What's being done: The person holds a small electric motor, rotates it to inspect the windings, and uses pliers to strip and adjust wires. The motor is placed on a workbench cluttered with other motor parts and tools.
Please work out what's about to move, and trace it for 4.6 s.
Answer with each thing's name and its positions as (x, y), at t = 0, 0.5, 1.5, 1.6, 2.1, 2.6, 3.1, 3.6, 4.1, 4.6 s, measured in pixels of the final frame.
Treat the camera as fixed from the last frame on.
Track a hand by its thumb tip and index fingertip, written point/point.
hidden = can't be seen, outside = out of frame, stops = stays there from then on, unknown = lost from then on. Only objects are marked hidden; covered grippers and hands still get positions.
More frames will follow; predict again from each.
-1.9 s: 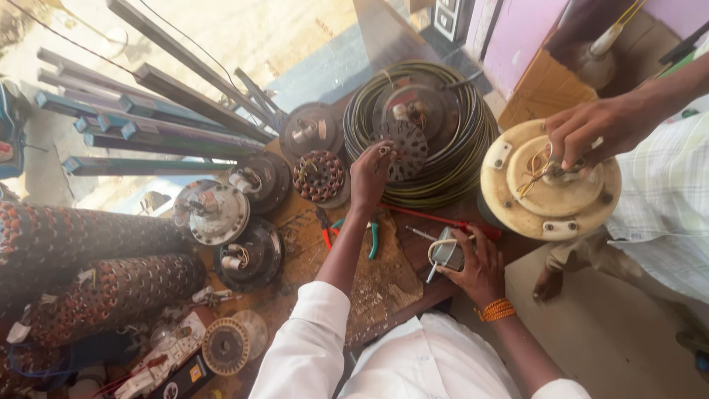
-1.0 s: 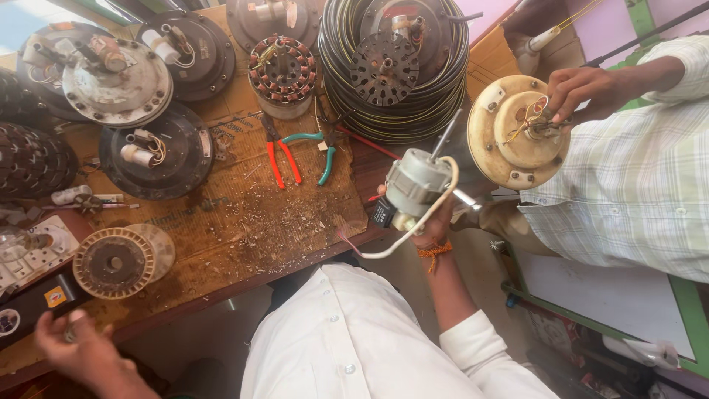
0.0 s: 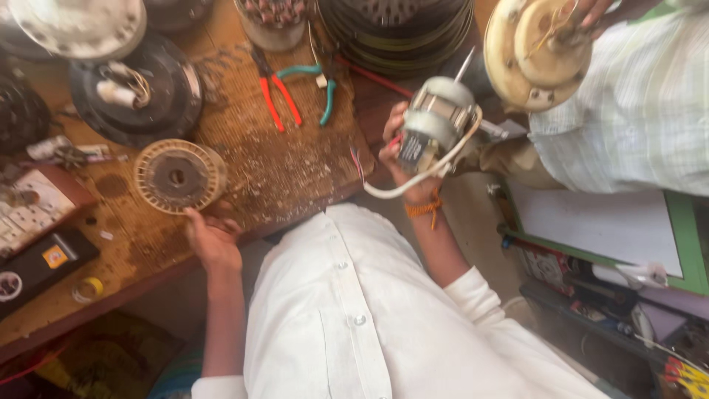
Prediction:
small silver electric motor with white cable: (436, 120) (376, 132) (221, 174) (226, 175) (224, 172) (231, 165) (229, 168) (197, 178) (128, 197) (118, 201)
round tan slotted stator stand: (176, 176) (158, 196) stops
left hand: (188, 206)/(204, 197) (303, 157)/(309, 141) (168, 206)/(225, 127) (175, 207)/(232, 130) (175, 206)/(251, 125) (192, 203)/(244, 138) (177, 204)/(233, 130) (196, 182)/(209, 125) (138, 197)/(144, 138) (137, 212)/(139, 138)
right hand: (461, 130)/(419, 102) (423, 116)/(366, 110) (306, 189)/(298, 173) (295, 211)/(286, 191) (287, 231)/(283, 178) (288, 206)/(290, 194) (280, 237)/(275, 194) (311, 211)/(295, 181) (332, 203)/(326, 196) (364, 171)/(360, 160)

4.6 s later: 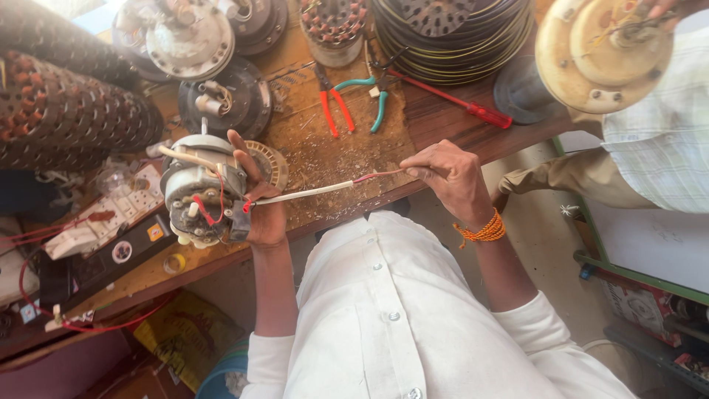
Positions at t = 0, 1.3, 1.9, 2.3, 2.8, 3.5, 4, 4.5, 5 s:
small silver electric motor with white cable: (203, 186) (244, 193) (326, 161) (375, 143) (353, 142) (401, 109) (462, 104) (313, 176) (281, 199)
left hand: (215, 196)/(222, 136) (211, 231)/(252, 156) (350, 202)/(293, 148) (395, 194)/(345, 132) (371, 167)/(334, 114) (386, 202)/(391, 187) (368, 179)/(372, 139) (289, 191)/(306, 143) (274, 246)/(238, 162)
right hand: (410, 171)/(407, 161) (445, 145)/(436, 172) (392, 190)/(347, 140) (430, 163)/(370, 135) (411, 140)/(371, 115) (442, 133)/(423, 110) (503, 136)/(479, 98) (355, 214)/(327, 147) (353, 207)/(362, 140)

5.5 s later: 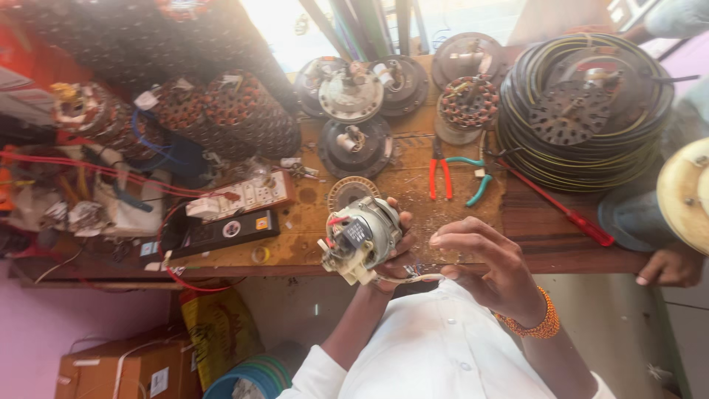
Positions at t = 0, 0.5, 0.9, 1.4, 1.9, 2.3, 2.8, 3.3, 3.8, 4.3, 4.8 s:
small silver electric motor with white cable: (363, 235) (361, 247) (362, 250) (382, 245) (407, 238) (411, 241) (414, 245) (412, 240) (411, 225) (392, 221) (343, 203)
left hand: (342, 229)/(388, 201) (340, 237)/(389, 209) (338, 237)/(387, 209) (335, 234)/(394, 204) (375, 241)/(407, 200) (372, 243)/(409, 204) (375, 243)/(411, 207) (378, 241)/(407, 206) (387, 235)/(393, 193) (396, 220)/(372, 194) (353, 212)/(337, 196)
right hand: (438, 275)/(438, 243) (392, 298)/(384, 261) (399, 283)/(391, 254) (425, 261)/(424, 252) (437, 263)/(435, 240) (466, 249)/(472, 234) (483, 230)/(475, 226) (494, 208)/(482, 209) (473, 240)/(469, 198) (420, 233)/(413, 197) (454, 213)/(444, 215)

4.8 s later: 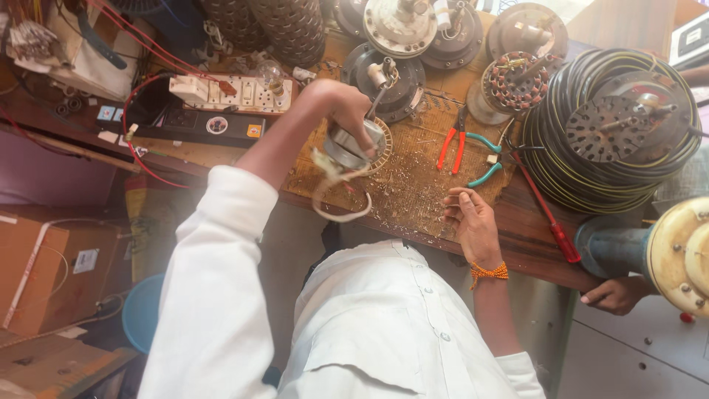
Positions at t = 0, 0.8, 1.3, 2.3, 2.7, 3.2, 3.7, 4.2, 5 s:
small silver electric motor with white cable: (352, 144) (366, 137) (361, 138) (362, 138) (364, 144) stops
teal-handled pliers: (493, 153) (493, 153) (493, 153) (493, 153) (493, 153) (493, 153) (493, 153) (489, 158) (444, 188)
left hand: (364, 158)/(348, 135) (372, 155)/(389, 94) (344, 170)/(364, 111) (356, 171)/(368, 112) (362, 206)/(361, 199) (397, 207)/(400, 203) (370, 175)/(375, 179) (368, 175)/(377, 177) (411, 194)/(408, 204)
right hand: (463, 195)/(451, 193) (451, 188)/(442, 182) (412, 154)/(418, 135) (430, 151)/(417, 177) (444, 203)/(436, 212) (458, 206)/(449, 211) (494, 172)/(494, 172) (491, 172)/(501, 164) (450, 193)/(449, 173)

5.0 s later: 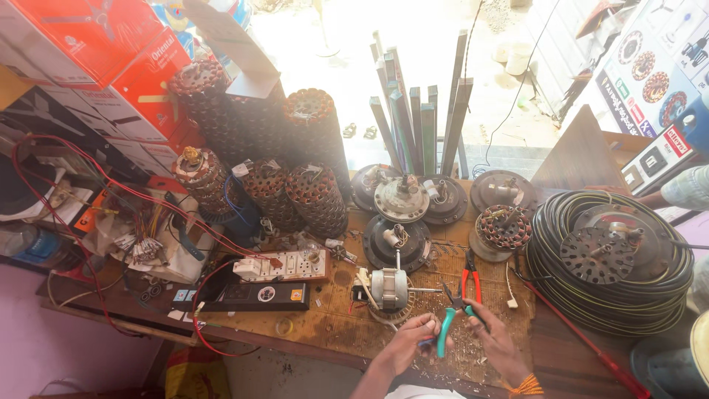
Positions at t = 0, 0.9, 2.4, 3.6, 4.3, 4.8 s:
teal-handled pliers: (456, 311) (483, 333) (445, 327) (452, 349) (452, 345) (441, 342)
left hand: (433, 322)/(433, 331) (435, 330)/(439, 332) (435, 317)/(435, 315) (448, 340)/(444, 336) (439, 348)/(441, 345) (428, 324)/(435, 327)
right hand: (468, 317)/(463, 299) (487, 318)/(465, 319) (441, 352)/(435, 327) (441, 358)/(446, 321) (465, 371)/(445, 331) (446, 371)/(439, 324)

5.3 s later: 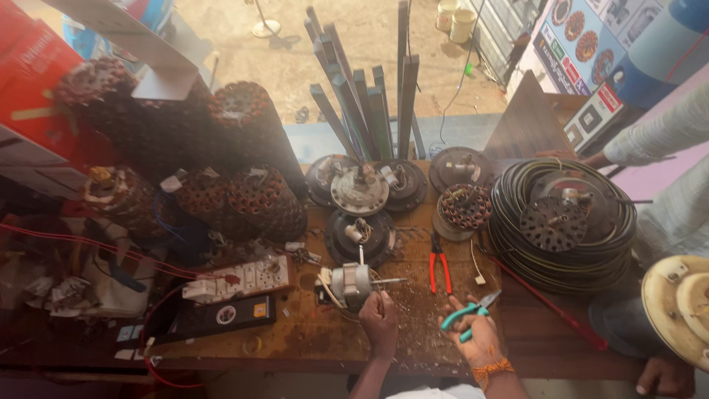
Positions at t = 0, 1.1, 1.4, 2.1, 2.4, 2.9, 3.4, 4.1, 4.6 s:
teal-handled pliers: (473, 311) (451, 301) (409, 303) (407, 311) (422, 317) (431, 331) (442, 326) (438, 319) (426, 316)
left hand: (385, 289)/(381, 310) (356, 289)/(362, 300) (367, 309)/(373, 321) (389, 317)/(393, 304) (363, 309)/(385, 305) (409, 320)/(414, 314) (377, 302)/(382, 302) (420, 315)/(422, 314) (414, 285)/(413, 283)
right hand: (456, 318)/(465, 293) (438, 291)/(439, 292) (397, 302)/(399, 296) (398, 315)/(396, 312) (409, 309)/(408, 302) (393, 315)/(394, 302) (419, 320)/(418, 295) (426, 330)/(427, 302) (425, 336)/(417, 301)

